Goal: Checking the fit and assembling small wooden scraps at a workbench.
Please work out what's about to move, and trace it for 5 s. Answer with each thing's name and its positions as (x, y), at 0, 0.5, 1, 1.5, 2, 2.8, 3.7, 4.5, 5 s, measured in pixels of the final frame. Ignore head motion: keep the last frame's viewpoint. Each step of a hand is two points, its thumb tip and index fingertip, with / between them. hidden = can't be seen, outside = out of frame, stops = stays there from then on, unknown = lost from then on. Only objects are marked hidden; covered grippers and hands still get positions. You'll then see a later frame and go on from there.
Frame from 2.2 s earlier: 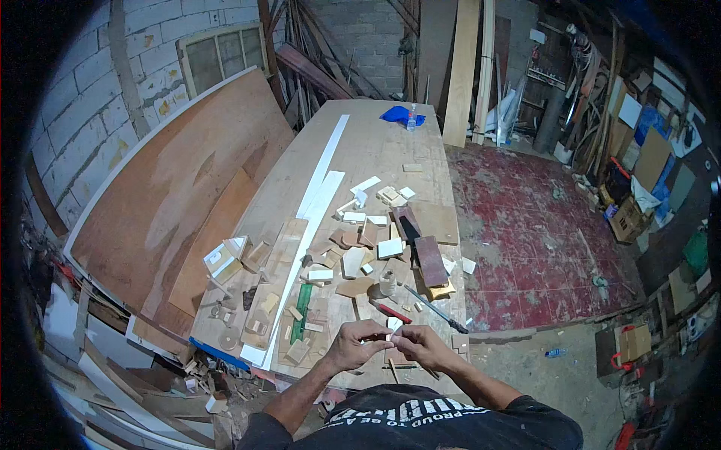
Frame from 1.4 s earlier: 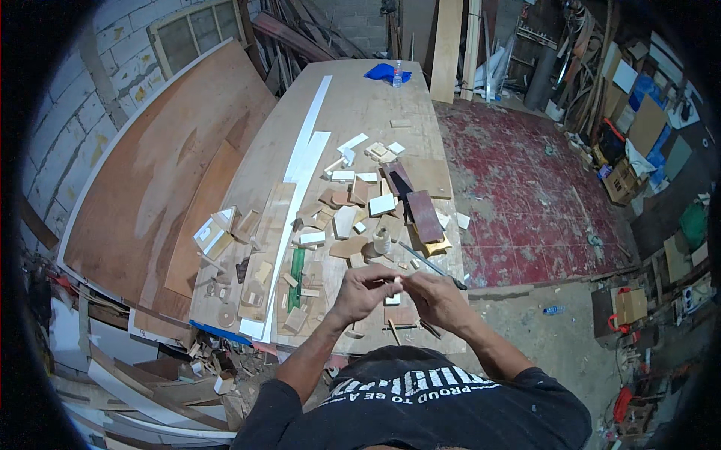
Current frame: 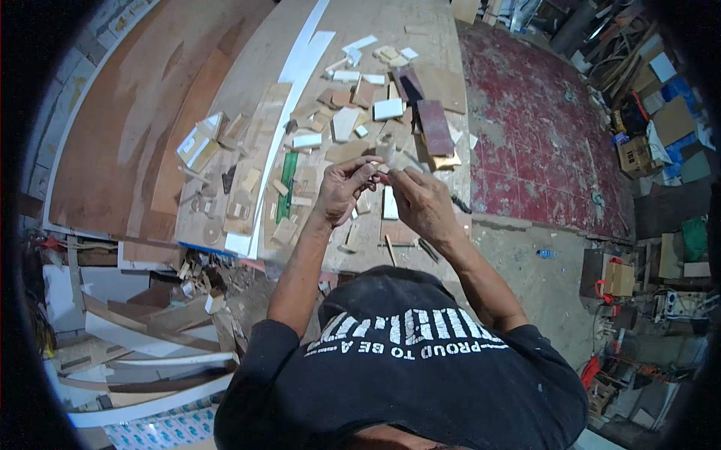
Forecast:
thin wooden dowel: hidden hidden hidden (325, 213) (329, 207) (357, 213) (383, 234) (381, 245) (380, 237)
short thin wooden stick: (405, 200) (409, 221) (408, 212) stops
tiny wooden piece: (380, 168) hidden hidden hidden (272, 237) (344, 211) (375, 232) (348, 228) (334, 225)
left hand: (369, 168)/(378, 161) (287, 246)/(290, 245) (273, 272)/(275, 271) (259, 274)/(263, 273) (267, 242)/(276, 232) (344, 219)/(348, 204) (376, 241)/(381, 222) (317, 230)/(321, 218) (336, 230)/(339, 218)
right hand: (396, 188)/(395, 179) (414, 224)/(414, 222) (371, 229)/(369, 224) (327, 214)/(333, 213) (335, 213)/(339, 210) (375, 227)/(367, 215) (387, 241)/(388, 236) (391, 256)/(391, 251) (384, 246)/(380, 247)

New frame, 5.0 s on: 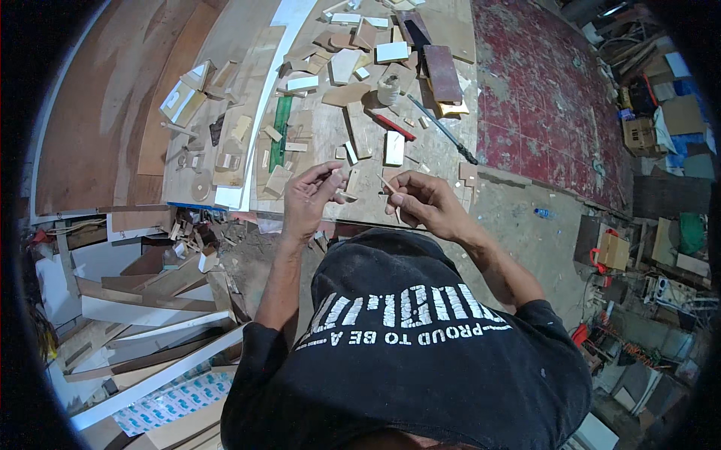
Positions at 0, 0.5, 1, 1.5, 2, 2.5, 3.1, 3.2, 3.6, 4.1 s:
sanding block with maroon sandpaper: (442, 194) (442, 194) (442, 194) (444, 200) (457, 149) (413, 116) (415, 115) (411, 113) (416, 117) (382, 102)
thin wooden dowel: (389, 186) (392, 179) (436, 196) (470, 206) (462, 158) (423, 134) (422, 123) (423, 132) (417, 114) hidden
tiny wooden piece: (337, 172) (354, 166) (335, 160) (322, 156) stops
left hand: (338, 178)/(341, 164) (353, 172)/(355, 163) (323, 162)/(318, 157) (434, 198)/(443, 192) (452, 139)/(460, 138) (396, 105)/(415, 105) (398, 104)/(416, 104) (397, 103)/(416, 102) (399, 110)/(419, 110) (360, 91)/(386, 89)
right hand: (394, 196)/(389, 196) (397, 191)/(395, 188) (439, 212)/(437, 207) (466, 220)/(466, 213) (463, 191)/(469, 165) (431, 175)/(430, 140) (431, 169)/(430, 129) (431, 173)/(430, 134) (431, 167)/(428, 129) unknown

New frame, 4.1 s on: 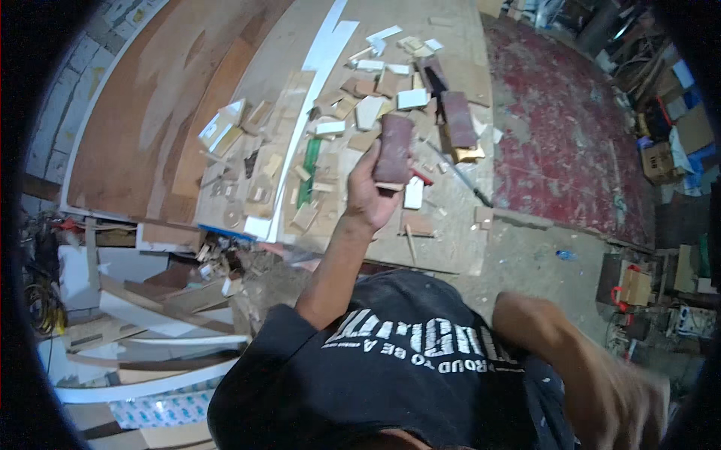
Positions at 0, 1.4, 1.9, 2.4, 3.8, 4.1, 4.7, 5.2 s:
sanding block with maroon sandpaper: (393, 151) (403, 162) (400, 167) (396, 171) (379, 164) (379, 173) (374, 169) (373, 161)
thin wooden dowel: hidden (408, 170) (406, 176) (394, 171) (396, 165) (397, 178) (385, 167) (384, 165)
left hand: (373, 141)/(397, 138) (380, 152)/(402, 148) (381, 156)/(403, 153) (377, 164)/(400, 158) (365, 156)/(387, 151) (368, 164)/(388, 159) (363, 163)/(384, 155) (364, 156)/(386, 150)

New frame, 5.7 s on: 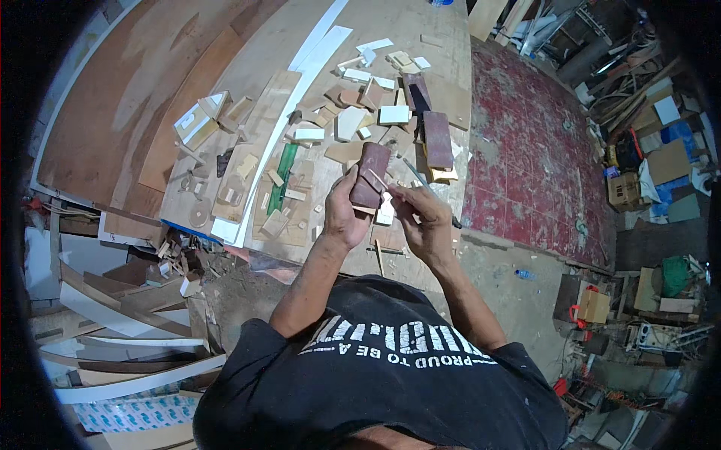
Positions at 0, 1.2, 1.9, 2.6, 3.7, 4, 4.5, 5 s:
sanding block with maroon sandpaper: (370, 175) (372, 175) (368, 175) (374, 176) (407, 228) (419, 233) hidden hidden
thin wooden dowel: (380, 180) (376, 184) (375, 186) (379, 181) (462, 210) (473, 223) (428, 238) (376, 250)
left hand: (352, 167)/(370, 161) (351, 164)/(372, 161) (351, 166)/(371, 163) (353, 166)/(375, 162) (410, 229)/(406, 224) (423, 246)/(419, 225) (423, 232)/(419, 219) (351, 242)/(352, 239)
right hand: (398, 203)/(393, 187) (395, 218)/(386, 192) (392, 216)/(382, 192) (399, 208)/(389, 190) (468, 223)/(463, 215) (481, 239)/(474, 232) (437, 249)/(431, 244) (383, 253)/(381, 255)

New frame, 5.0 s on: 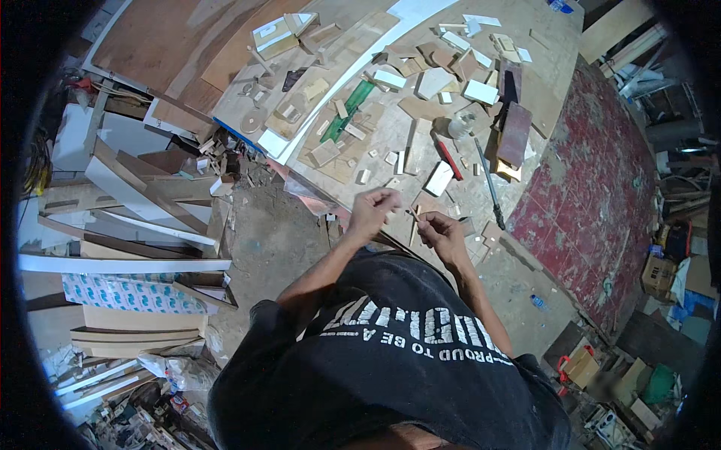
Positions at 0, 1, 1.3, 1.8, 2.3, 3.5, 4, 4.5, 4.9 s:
thin wooden dowel: (415, 216) (461, 230) (460, 225) (421, 168) (432, 180) (445, 176) (437, 149) (442, 156) (447, 166)
narrow wooden strip with end block: (390, 184) (390, 184) (394, 182) (405, 176) (416, 185) (434, 188) (426, 175) (424, 160) (423, 180)
small wooden box assembly: (323, 153) (323, 153) (323, 153) (323, 153) (323, 153) (328, 153) (365, 148) (396, 162) (398, 166)
left hand: (393, 199)/(395, 196) (376, 155)/(371, 153) (391, 193)/(385, 179) (401, 177)/(412, 161) (410, 196)/(419, 172) (335, 165)/(322, 138) (352, 144)/(364, 133) (384, 162)/(400, 147) (389, 172)/(400, 156)
right hand: (420, 222)/(418, 223) (460, 239)/(457, 242) (459, 231)/(456, 234) (431, 181)/(431, 175) (433, 195)/(432, 183) (444, 177)/(441, 173) (426, 153)/(433, 143) (429, 158)/(439, 151) (444, 166)/(444, 163)

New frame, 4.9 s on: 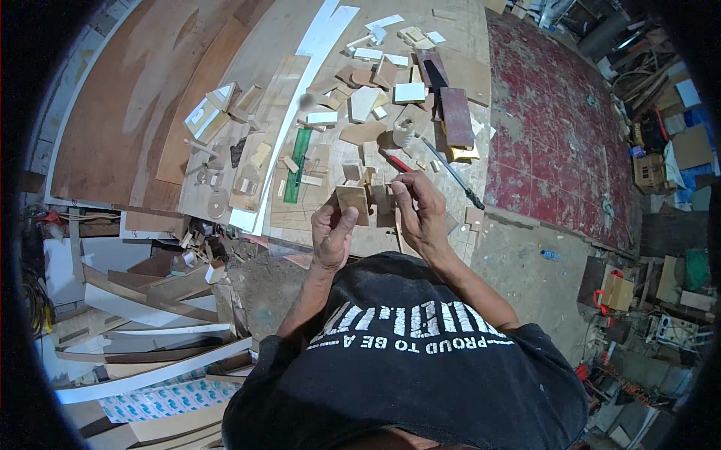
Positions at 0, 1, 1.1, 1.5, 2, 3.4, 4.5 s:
thin wooden dowel: (399, 183) (407, 188) (407, 189) (406, 192) (409, 194) (335, 189) (407, 202)
small wooden box assembly: (356, 201) (364, 204) (364, 204) (364, 207) (371, 211) (276, 233) (287, 213)
left hand: (351, 210)/(355, 191) (365, 211)/(363, 185) (367, 214)/(364, 183) (367, 217)/(361, 184) (376, 222)/(364, 186) (284, 234)/(278, 210) (332, 200)/(336, 192)
right hand: (396, 185)/(395, 182) (390, 203)/(395, 185) (388, 206)/(392, 189) (387, 208)/(392, 190) (391, 208)/(393, 191) (330, 199)/(334, 200) (405, 200)/(403, 204)

